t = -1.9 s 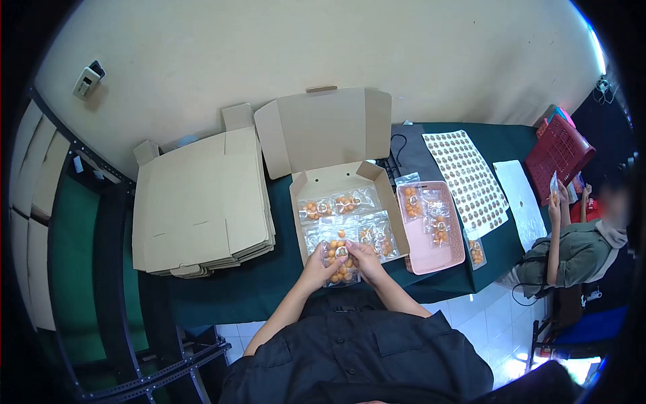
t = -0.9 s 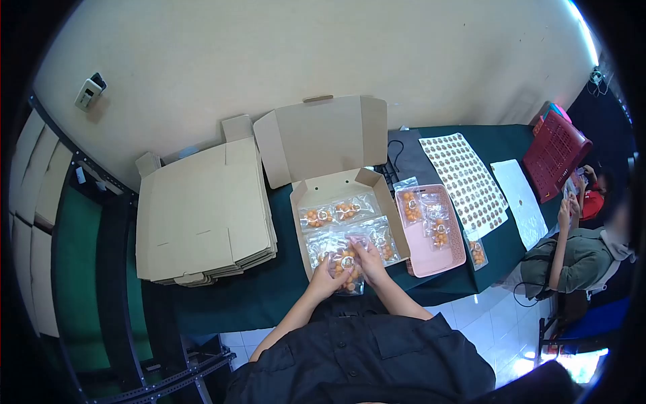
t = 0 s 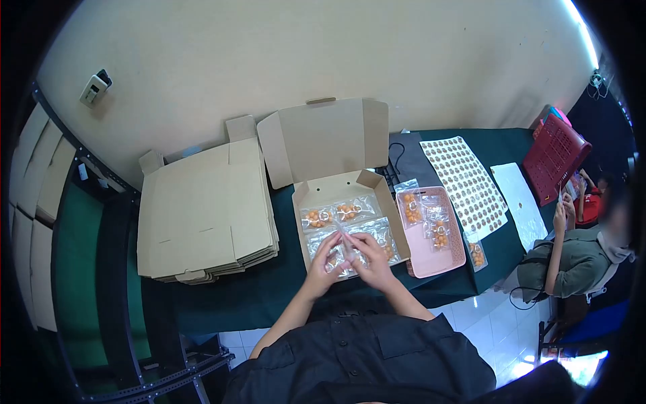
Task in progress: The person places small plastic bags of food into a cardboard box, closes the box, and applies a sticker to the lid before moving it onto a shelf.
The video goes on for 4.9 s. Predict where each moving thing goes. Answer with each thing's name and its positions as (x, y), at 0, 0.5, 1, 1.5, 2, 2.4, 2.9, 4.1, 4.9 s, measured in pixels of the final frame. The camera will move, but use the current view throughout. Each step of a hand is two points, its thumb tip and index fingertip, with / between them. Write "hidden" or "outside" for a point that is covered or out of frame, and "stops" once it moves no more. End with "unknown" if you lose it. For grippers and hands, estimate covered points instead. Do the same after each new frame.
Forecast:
clear bag of orange snack balls: (346, 251) (344, 263) (351, 239) (341, 258) (342, 259) (341, 267) (337, 268) (335, 254) (340, 269)
left hand: (346, 259)/(339, 237) (335, 256)/(340, 251) (331, 256)/(328, 232) (331, 254)/(333, 247) (339, 259)/(339, 248) (337, 261)/(339, 249) (329, 257)/(328, 255) (343, 263)/(331, 238) (309, 248)/(322, 250)
right hand: (353, 257)/(348, 239) (347, 254)/(341, 253) (366, 238)/(351, 228) (346, 247)/(346, 244) (364, 232)/(351, 227) (345, 248)/(337, 246) (339, 254)/(332, 245) (341, 251)/(335, 236) (341, 260)/(326, 268)

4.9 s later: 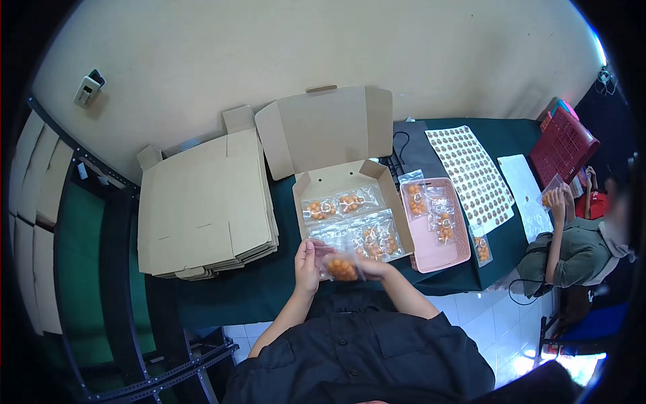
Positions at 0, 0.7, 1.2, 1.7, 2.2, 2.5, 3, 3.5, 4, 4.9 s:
clear bag of orange snack balls: (341, 265) (359, 247) stops
clear bag of orange snack balls: (444, 226) (444, 226) (444, 226) (446, 216) (461, 217) (419, 224) (412, 242) (420, 242) (423, 241) (431, 237)
left hand: (308, 244)/(322, 245) (341, 265)/(342, 257) (337, 267)/(339, 258) (354, 253)/(367, 245) (407, 243)/(409, 238) (414, 232)/(405, 224) (398, 238)/(400, 234) (412, 237)/(406, 230) (416, 236)/(413, 229) (435, 252)/(424, 232)
right hand: (342, 255)/(327, 263) (362, 242)/(371, 240) (388, 232)/(394, 221) (442, 229)/(453, 222) (447, 230)/(469, 210) (415, 242)/(423, 212) (411, 231)/(399, 232) (419, 231)/(406, 229) (422, 230)/(411, 225) (431, 222)/(424, 218)

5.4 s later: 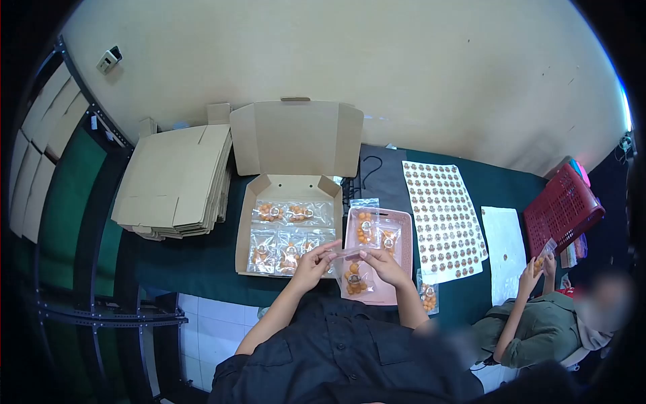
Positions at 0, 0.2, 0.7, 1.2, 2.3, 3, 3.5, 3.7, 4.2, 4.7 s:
clear bag of orange snack balls: (355, 273) (351, 236) (340, 230) (362, 215) (358, 226) (335, 240) (343, 233) stops
clear bag of orange snack balls: (389, 238) (389, 238) (389, 238) (389, 238) (389, 238) (389, 238) (388, 243) (396, 236) (347, 239) (349, 251)
left hand: (335, 257)/(337, 245) (335, 254)/(330, 234) (334, 252)/(337, 253) (345, 266)/(334, 237) (327, 254)/(330, 252) (310, 249)/(302, 237) (316, 257)/(302, 242) (315, 255)/(305, 241) (343, 245)/(337, 235) (341, 254)/(341, 244)
right hand: (362, 254)/(351, 254) (362, 246)/(356, 235) (345, 251)/(338, 246) (373, 233)/(356, 225) (347, 252)/(341, 254) (384, 239)/(381, 235) (388, 250)/(387, 250) (384, 251)/(383, 251) (352, 260)/(366, 234) (355, 250)/(351, 243)

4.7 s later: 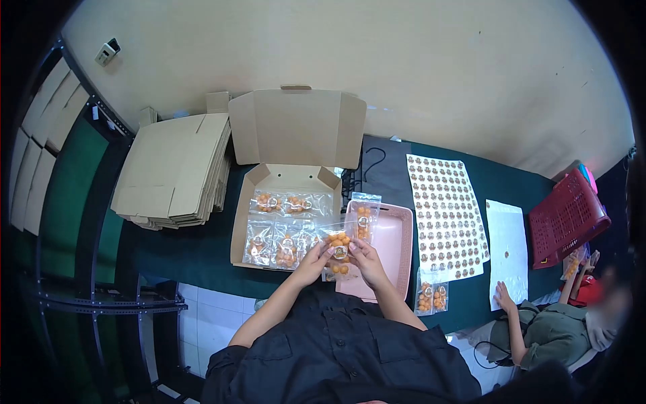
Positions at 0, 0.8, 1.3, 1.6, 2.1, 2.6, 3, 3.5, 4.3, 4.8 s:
clear bag of orange snack balls: (339, 251) (349, 260) (343, 275) (350, 248) (343, 257) (352, 251) (332, 242) (341, 252) (339, 272) (341, 250)
left hand: (335, 251)/(336, 240) (349, 277)/(347, 246) (329, 249)/(336, 249) (345, 259)/(343, 237) (340, 255)/(343, 247) (324, 243)/(328, 225) (334, 246)/(327, 227) (326, 244)/(333, 239) (325, 243)/(331, 246) (338, 250)/(342, 238)
right hand: (349, 247)/(347, 239) (360, 242)/(354, 237) (363, 254)/(350, 253) (359, 250)/(352, 235) (350, 252)/(350, 244) (369, 239)/(358, 233) (360, 242)/(362, 224) (351, 245)/(342, 241) (352, 248)/(345, 249) (352, 248)/(345, 236)

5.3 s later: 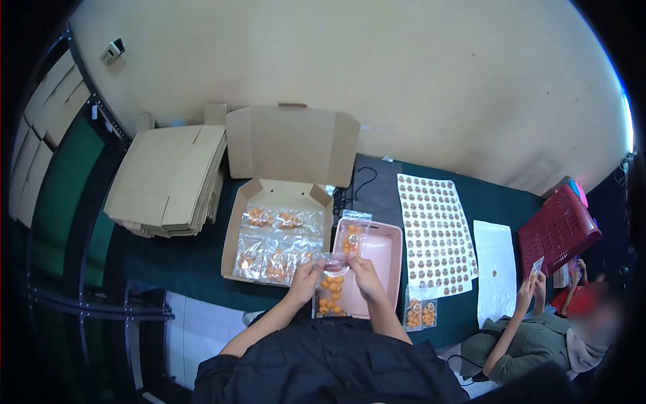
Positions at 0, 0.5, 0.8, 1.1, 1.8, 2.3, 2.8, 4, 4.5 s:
clear bag of orange snack balls: (332, 289) (345, 258) (310, 247) (266, 215) (264, 217) stops
clear bag of orange snack balls: (352, 236) (352, 236) (352, 236) (352, 236) (352, 236) (365, 230) (338, 246) (332, 253) (336, 261)
left hand: (324, 262)/(334, 265) (328, 293)/(336, 270) (294, 249)/(292, 238) (252, 211)/(250, 209) (272, 222)/(267, 210) (302, 238)/(297, 222) (331, 248)/(334, 239) (333, 260)/(328, 244) (339, 277)/(338, 253)
right hand: (351, 254)/(337, 261) (371, 247)/(358, 245) (346, 248)/(341, 240) (335, 253)/(332, 244) (360, 256)/(372, 244) (364, 243)/(368, 235) (346, 251)/(341, 252) (341, 254)/(335, 251) (349, 251)/(348, 244)

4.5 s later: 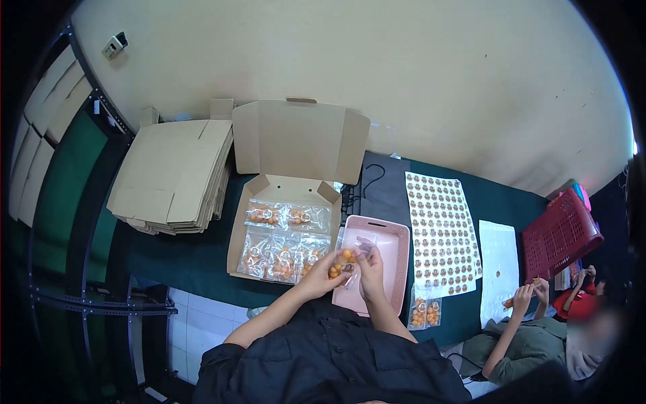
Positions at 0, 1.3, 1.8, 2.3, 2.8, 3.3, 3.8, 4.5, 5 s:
clear bag of orange snack balls: (346, 262) (346, 271) (357, 245) (346, 267) (347, 272) (346, 265) (332, 250) (306, 219) (304, 219)
left hand: (348, 277)/(347, 252) (343, 264)/(345, 259) (335, 258)/(334, 243) (340, 263)/(346, 258) (348, 273)/(348, 259) (342, 268)/(343, 257) (311, 246)/(307, 232) (306, 221)/(290, 217) (266, 199)/(255, 185)
right hand: (359, 251)/(358, 244) (356, 258)/(353, 257) (376, 250)/(365, 245) (351, 258)/(349, 253) (375, 246)/(364, 237) (356, 256)/(352, 251) (363, 257)/(357, 261) (372, 261)/(366, 256) (352, 238)/(350, 233)

